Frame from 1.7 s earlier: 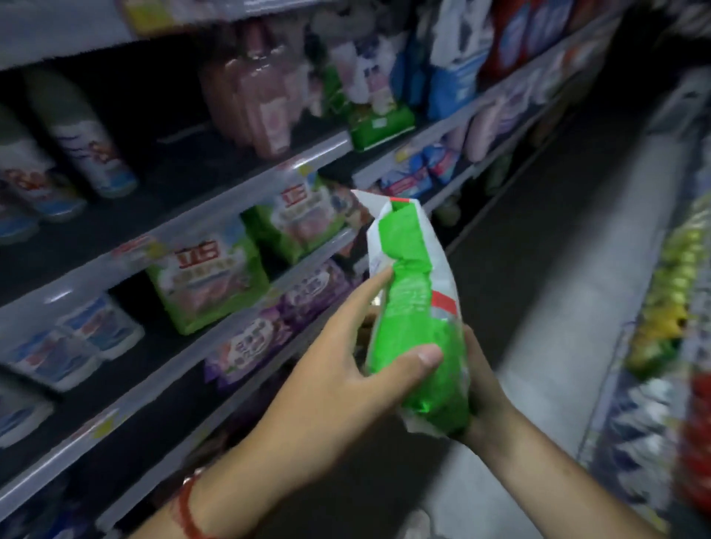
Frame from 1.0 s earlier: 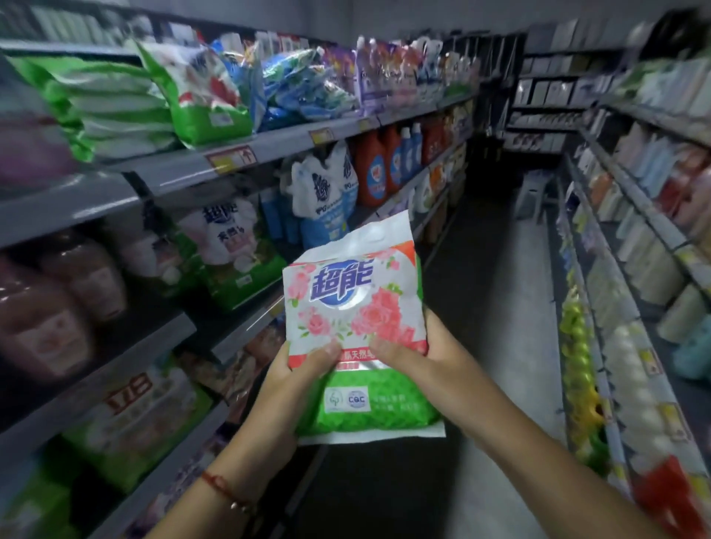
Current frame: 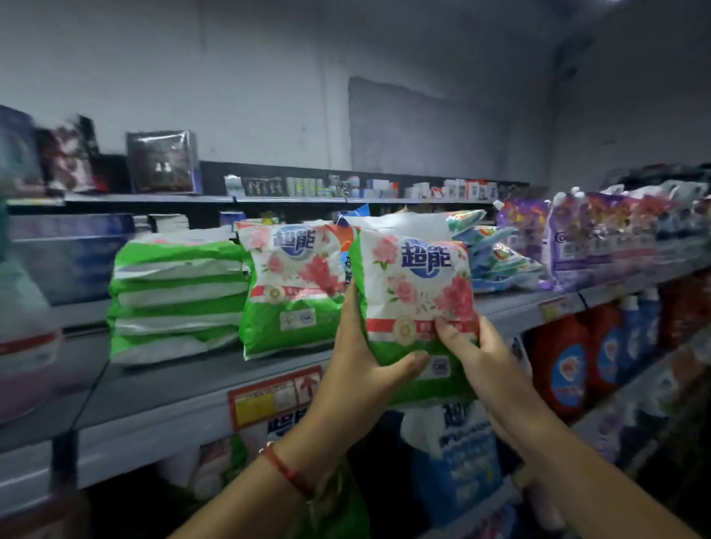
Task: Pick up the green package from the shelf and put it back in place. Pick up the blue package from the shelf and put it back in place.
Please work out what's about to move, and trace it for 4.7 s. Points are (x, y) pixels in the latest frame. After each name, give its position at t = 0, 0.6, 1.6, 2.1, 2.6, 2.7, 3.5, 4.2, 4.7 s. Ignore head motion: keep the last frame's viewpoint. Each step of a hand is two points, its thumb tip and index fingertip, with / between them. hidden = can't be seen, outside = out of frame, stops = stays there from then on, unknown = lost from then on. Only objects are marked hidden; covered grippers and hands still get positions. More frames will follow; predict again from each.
green and white floral detergent bag: (413, 309) (186, 292) (172, 329) stops
left hand: (428, 353)/(374, 273) (182, 320)/(132, 277) outside unknown
right hand: (435, 315)/(438, 307) (201, 339)/(227, 277) outside unknown

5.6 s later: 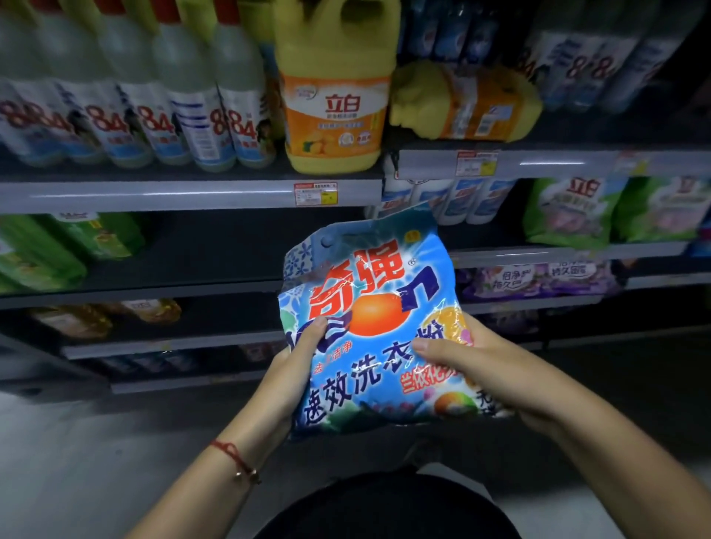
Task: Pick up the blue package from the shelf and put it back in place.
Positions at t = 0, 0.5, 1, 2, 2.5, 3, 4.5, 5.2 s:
blue Keon detergent bag: (378, 322) (447, 308) (610, 329) outside outside outside outside outside
left hand: (334, 335)/(351, 359) (449, 330)/(436, 310) (662, 369)/(621, 321) outside outside outside outside outside
right hand: (412, 347)/(409, 314) (483, 339)/(454, 348) (598, 375)/(543, 370) outside outside outside outside outside

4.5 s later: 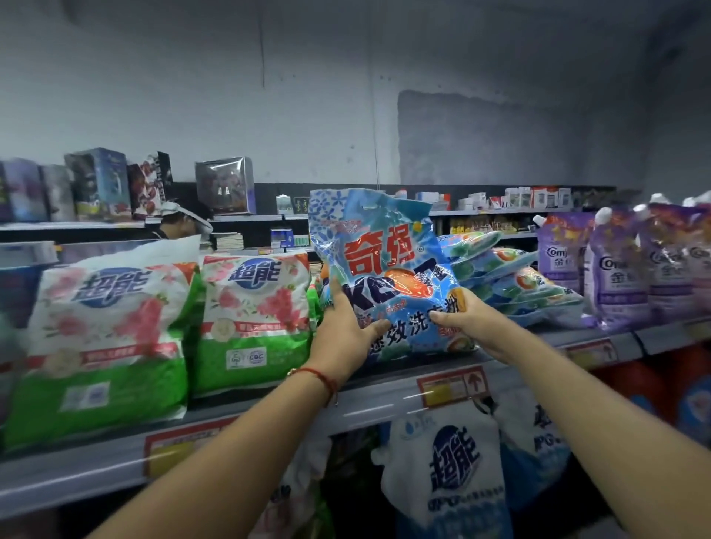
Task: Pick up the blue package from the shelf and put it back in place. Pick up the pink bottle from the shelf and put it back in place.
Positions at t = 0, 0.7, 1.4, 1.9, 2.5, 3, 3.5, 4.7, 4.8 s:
blue Keon detergent bag: (387, 280) (390, 286) (406, 300) stops
left hand: (389, 319)/(330, 270) (380, 334)/(339, 287) outside/(101, 451) unknown
right hand: (421, 316)/(440, 294) (435, 331)/(457, 289) (260, 492)/(264, 389) unknown

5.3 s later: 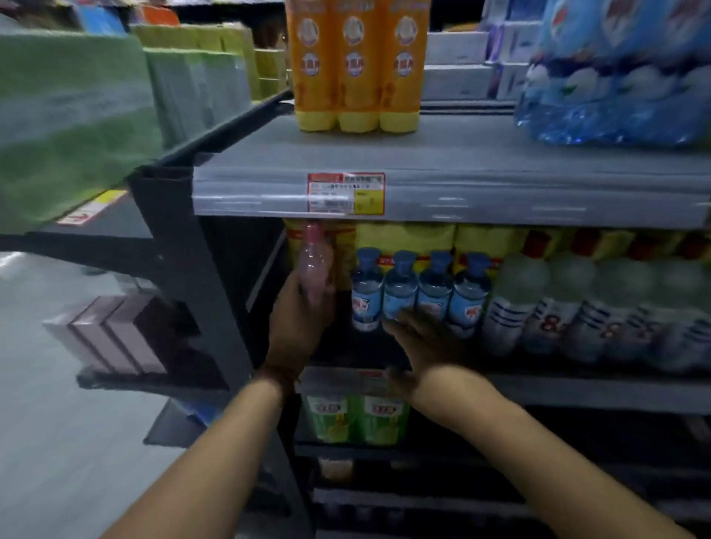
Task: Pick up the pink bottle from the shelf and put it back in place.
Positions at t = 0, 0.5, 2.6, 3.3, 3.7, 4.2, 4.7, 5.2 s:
pink bottle: (314, 272) (302, 339) hidden outside outside outside outside outside
left hand: (329, 291)/(322, 280) (294, 363)/(295, 329) unknown
right hand: (385, 363)/(383, 311) (321, 376)/(362, 337) unknown

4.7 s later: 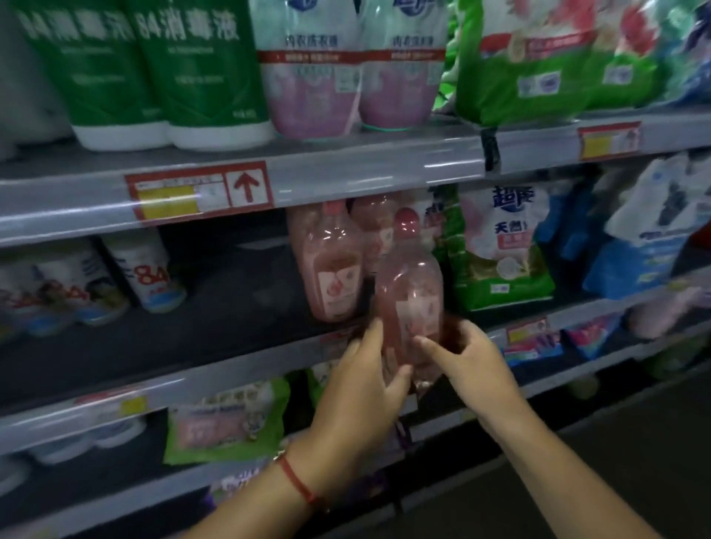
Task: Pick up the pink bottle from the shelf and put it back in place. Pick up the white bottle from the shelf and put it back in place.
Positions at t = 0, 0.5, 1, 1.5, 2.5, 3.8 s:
pink bottle: (408, 300) (393, 250) (392, 252) (392, 252) hidden hidden
left hand: (412, 364)/(394, 312) (424, 312)/(380, 247) (396, 337)/(373, 284) (195, 455)/(154, 405) outside outside
right hand: (411, 338)/(420, 324) (399, 286)/(402, 265) (414, 311)/(417, 264) (266, 417)/(251, 344) outside unknown

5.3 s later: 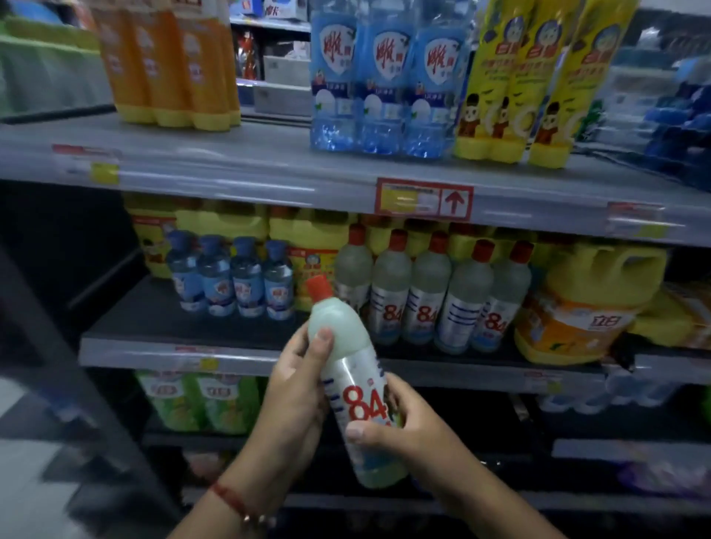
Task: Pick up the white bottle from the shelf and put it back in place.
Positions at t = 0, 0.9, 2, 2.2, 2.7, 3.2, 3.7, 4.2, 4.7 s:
white 84 bottle with red cap: (355, 383) (405, 440) outside outside outside outside outside outside hidden
left hand: (329, 331)/(341, 321) (416, 414)/(389, 352) outside outside outside outside (710, 441)/(685, 390) (556, 497)/(518, 436) (400, 498)/(373, 430)
right hand: (347, 437)/(346, 388) (416, 477)/(379, 453) outside outside outside outside outside (646, 486)/(632, 408) (456, 492)/(453, 399)

